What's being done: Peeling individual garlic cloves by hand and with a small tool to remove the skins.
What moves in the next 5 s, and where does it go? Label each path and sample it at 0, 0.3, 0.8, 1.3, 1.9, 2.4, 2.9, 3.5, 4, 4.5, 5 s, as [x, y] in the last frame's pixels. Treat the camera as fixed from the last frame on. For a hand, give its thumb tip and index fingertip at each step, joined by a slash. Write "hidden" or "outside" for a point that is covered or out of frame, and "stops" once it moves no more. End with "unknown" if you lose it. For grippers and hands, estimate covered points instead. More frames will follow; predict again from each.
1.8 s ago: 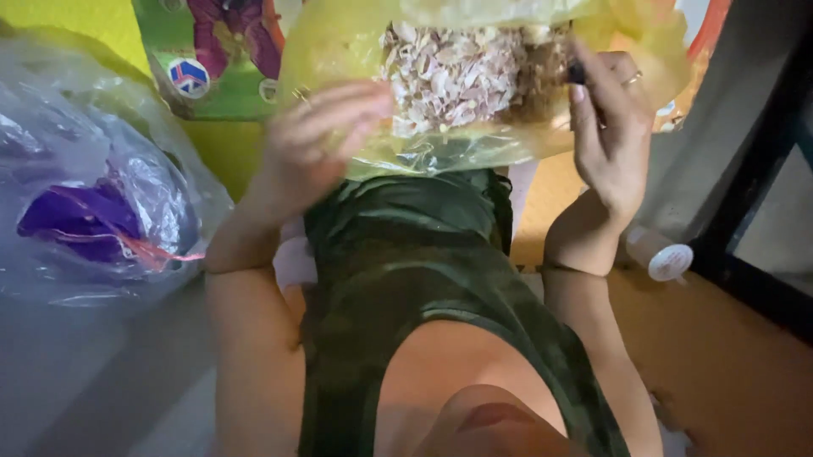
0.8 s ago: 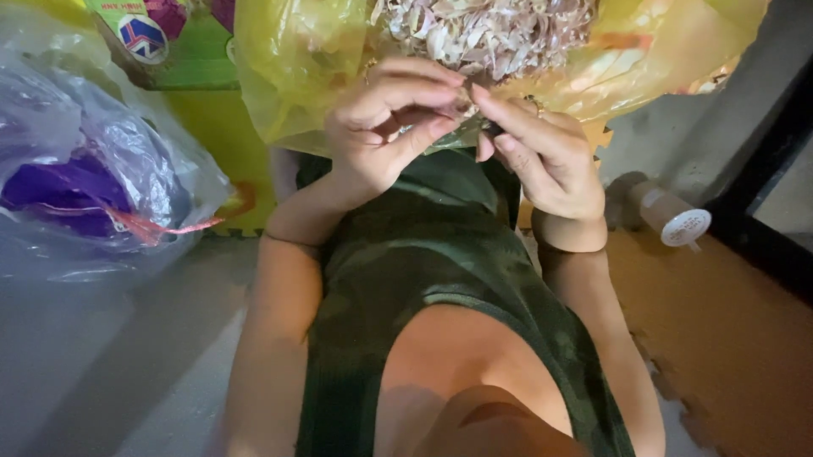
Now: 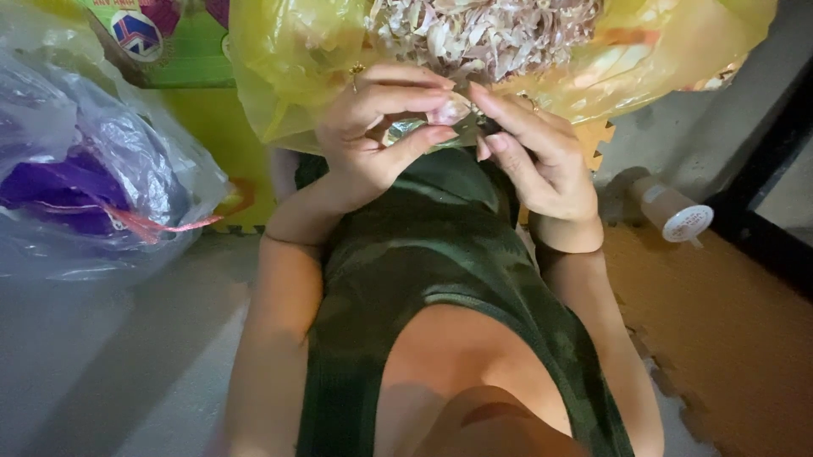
small black-handled knife: [488, 126] [485, 124] [484, 124] [481, 123] [477, 113] [479, 109] [484, 95] [476, 106] [473, 116] [468, 123] [545, 120]
garlic clove: [450, 110] [451, 108] [460, 107] [456, 109] [454, 95] [460, 94] [463, 81] [454, 88] [444, 96] [444, 102] [401, 44]
left hand: [456, 132]/[439, 102] [455, 125]/[438, 99] [452, 128]/[453, 124] [455, 131]/[457, 123] [454, 106]/[437, 96] [448, 115]/[435, 98] [455, 96]/[440, 78] [457, 102]/[440, 83] [445, 104]/[432, 83] [449, 114]/[445, 84] [389, 55]/[396, 26]
right hand: [489, 143]/[479, 91] [488, 139]/[477, 90] [489, 143]/[477, 105] [485, 143]/[475, 103] [480, 130]/[476, 92] [482, 126]/[477, 89] [480, 117]/[482, 79] [477, 122]/[480, 87] [479, 132]/[470, 101] [477, 143]/[465, 113] [549, 140]/[551, 120]

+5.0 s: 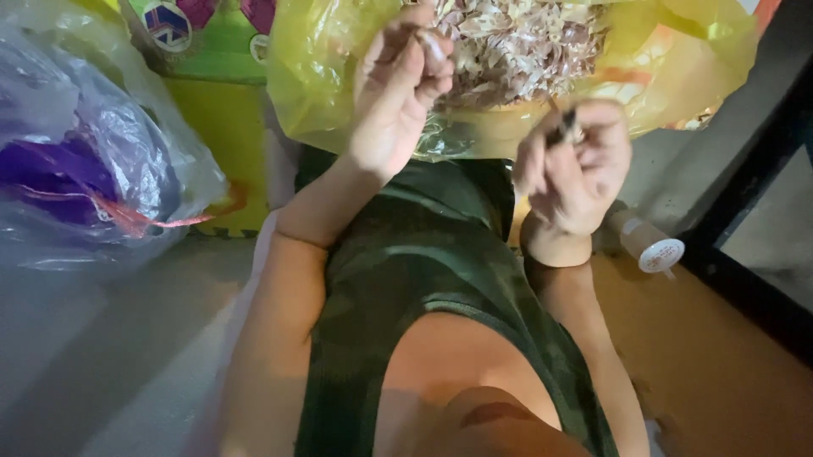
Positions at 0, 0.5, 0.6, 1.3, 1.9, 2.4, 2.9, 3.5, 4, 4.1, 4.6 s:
small black-handled knife: [561, 128] [538, 91] [552, 86] [683, 178] [534, 201] [543, 203] [588, 215] [504, 144] [498, 142] stops
garlic clove: [432, 51] [429, 75] [434, 75] [413, 195] hidden hidden hidden [478, 104] stops
left hand: [419, 60]/[430, 33] [413, 78]/[427, 53] [415, 76]/[430, 52] [411, 193]/[428, 193] [293, 171]/[291, 164] [316, 161]/[318, 153] [330, 185]/[329, 178] [465, 107]/[481, 77] [465, 104]/[481, 78] [464, 104]/[482, 77] [468, 106]/[490, 80]
right hand: [563, 148]/[567, 128] [515, 94]/[509, 44] [517, 68]/[511, 55] [635, 133]/[648, 134] [549, 184]/[551, 179] [515, 203]/[520, 202] [561, 204]/[572, 201] [509, 162]/[504, 103] [503, 158]/[512, 103] [501, 157]/[510, 102] [499, 156]/[507, 114]

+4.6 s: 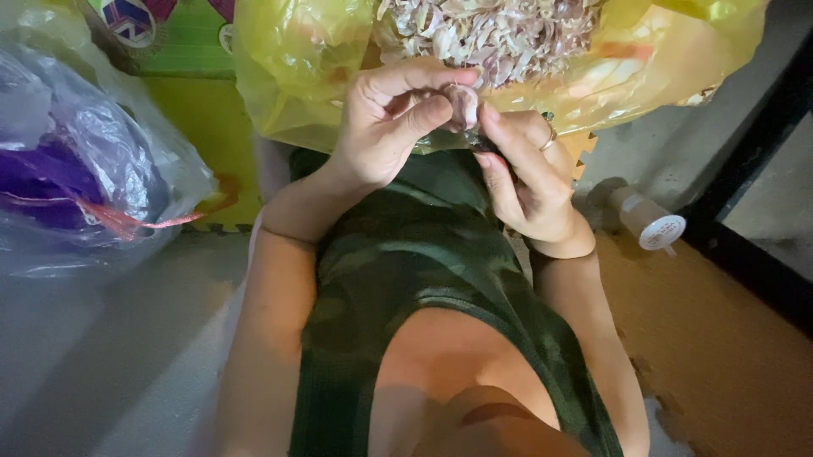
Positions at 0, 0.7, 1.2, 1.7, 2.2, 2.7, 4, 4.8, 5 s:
small black-handled knife: [480, 142] [483, 132] [484, 141] [477, 140] [468, 129] [472, 140] [478, 145] [481, 124] [481, 123]
garlic clove: [461, 104] [465, 100] [465, 108] [460, 114] [450, 104] [449, 100] [454, 121] [452, 103] [451, 102]
left hand: [448, 107]/[471, 77] [457, 109]/[467, 81] [458, 121]/[454, 94] [457, 130]/[444, 105] [451, 115]/[434, 93] [445, 94]/[454, 73] [461, 137]/[452, 95] [456, 120]/[448, 76] [454, 119]/[452, 75]
right hand: [485, 155]/[491, 113] [489, 150]/[498, 108] [488, 155]/[499, 96] [480, 156]/[485, 104] [473, 145]/[480, 99] [474, 153]/[475, 104] [479, 159]/[474, 122] [486, 141]/[476, 106] [488, 138]/[476, 100]

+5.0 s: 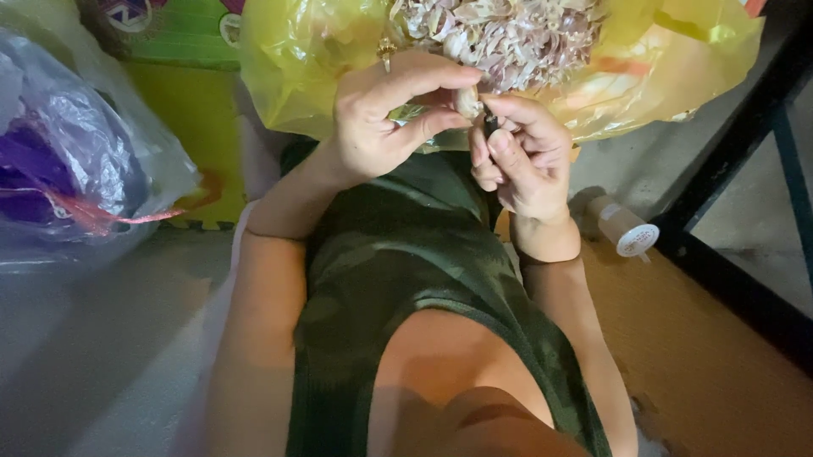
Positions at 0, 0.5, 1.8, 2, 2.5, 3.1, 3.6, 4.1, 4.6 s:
small black-handled knife: [490, 124] [484, 136] [555, 112] [525, 86] [497, 103] [480, 111] [516, 134] [508, 125] [496, 121]
garlic clove: [467, 102] [466, 107] [438, 103] [451, 82] [453, 49] [458, 78] [474, 92] [472, 87] [463, 87]
left hand: [468, 119]/[471, 75] [471, 126]/[473, 79] [444, 123]/[457, 78] [450, 102]/[458, 61] [454, 70]/[449, 15] [455, 99]/[452, 59] [470, 109]/[475, 73] [463, 102]/[464, 71] [459, 90]/[465, 66]
right hand: [496, 140]/[488, 101] [484, 152]/[489, 99] [545, 128]/[521, 97] [539, 89]/[555, 23] [498, 116]/[518, 46] [479, 126]/[483, 70] [489, 108]/[499, 72] [473, 104]/[482, 78] [464, 95]/[475, 69]

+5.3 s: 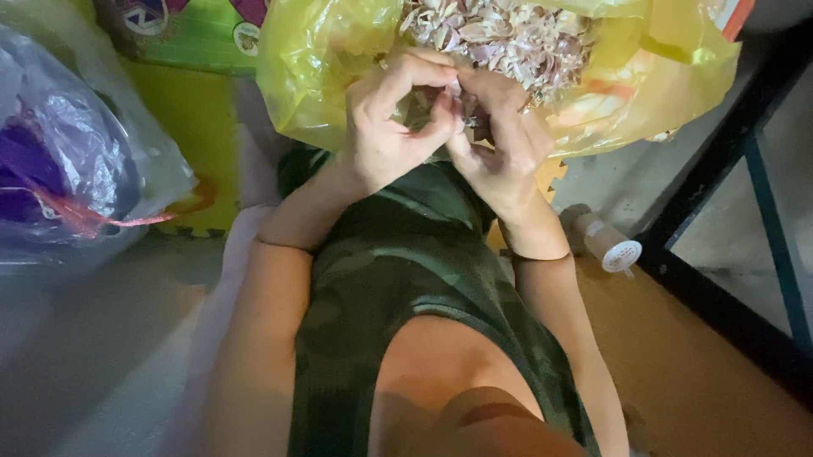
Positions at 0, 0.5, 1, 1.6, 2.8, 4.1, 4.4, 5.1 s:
small black-handled knife: [480, 127] [542, 81] [742, 119] [583, 40] [490, 145] [500, 121] [511, 116] [515, 102]
garlic clove: [455, 94] [440, 76] hidden hidden [475, 118] [471, 91] [477, 91] [480, 82]
yellow plastic bag of garlic skins: [493, 66] [493, 66] [501, 72] [464, 43] [500, 60] stops
left hand: [444, 89]/[447, 80] [436, 86]/[438, 43] [445, 58]/[457, 42] [441, 55]/[455, 34] [474, 134]/[470, 99] [470, 103]/[472, 73] [475, 101]/[490, 62] [472, 105]/[479, 72]
right hand: [446, 99]/[464, 76] [499, 84]/[497, 66] [744, 87]/[734, 98] [590, 39]/[596, 29] [498, 159]/[495, 114] [506, 131]/[495, 98] [517, 122]/[510, 91] [521, 112]/[536, 56]

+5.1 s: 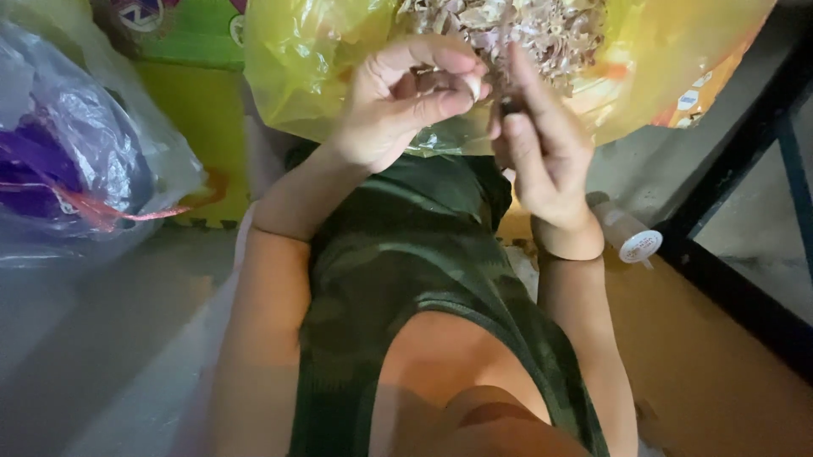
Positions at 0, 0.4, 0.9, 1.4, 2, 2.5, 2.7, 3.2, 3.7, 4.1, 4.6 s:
small black-handled knife: [512, 104] [488, 124] [495, 122] [484, 112] [512, 140] [481, 127] [529, 96] [477, 102] [500, 113] [485, 130] [486, 123]
garlic clove: [471, 85] [468, 90] [469, 101] [457, 80] [444, 84] [456, 109] [430, 97] [453, 80] [468, 82] [467, 102] [467, 103]
left hand: [464, 108]/[469, 75] [463, 107]/[464, 75] [464, 115]/[468, 80] [477, 101]/[459, 46] [443, 87]/[451, 63] [468, 126]/[454, 93] [446, 106]/[438, 82] [449, 90]/[457, 67] [456, 87]/[464, 50] [460, 103]/[465, 80] [464, 103]/[464, 80]
right hand: [519, 113]/[532, 55] [492, 137]/[491, 87] [495, 136]/[488, 96] [494, 120]/[486, 78] [518, 155]/[513, 114] [486, 139]/[479, 99] [518, 121]/[520, 82] [485, 121]/[493, 50] [506, 115]/[502, 51] [494, 144]/[488, 89] [488, 136]/[477, 98]

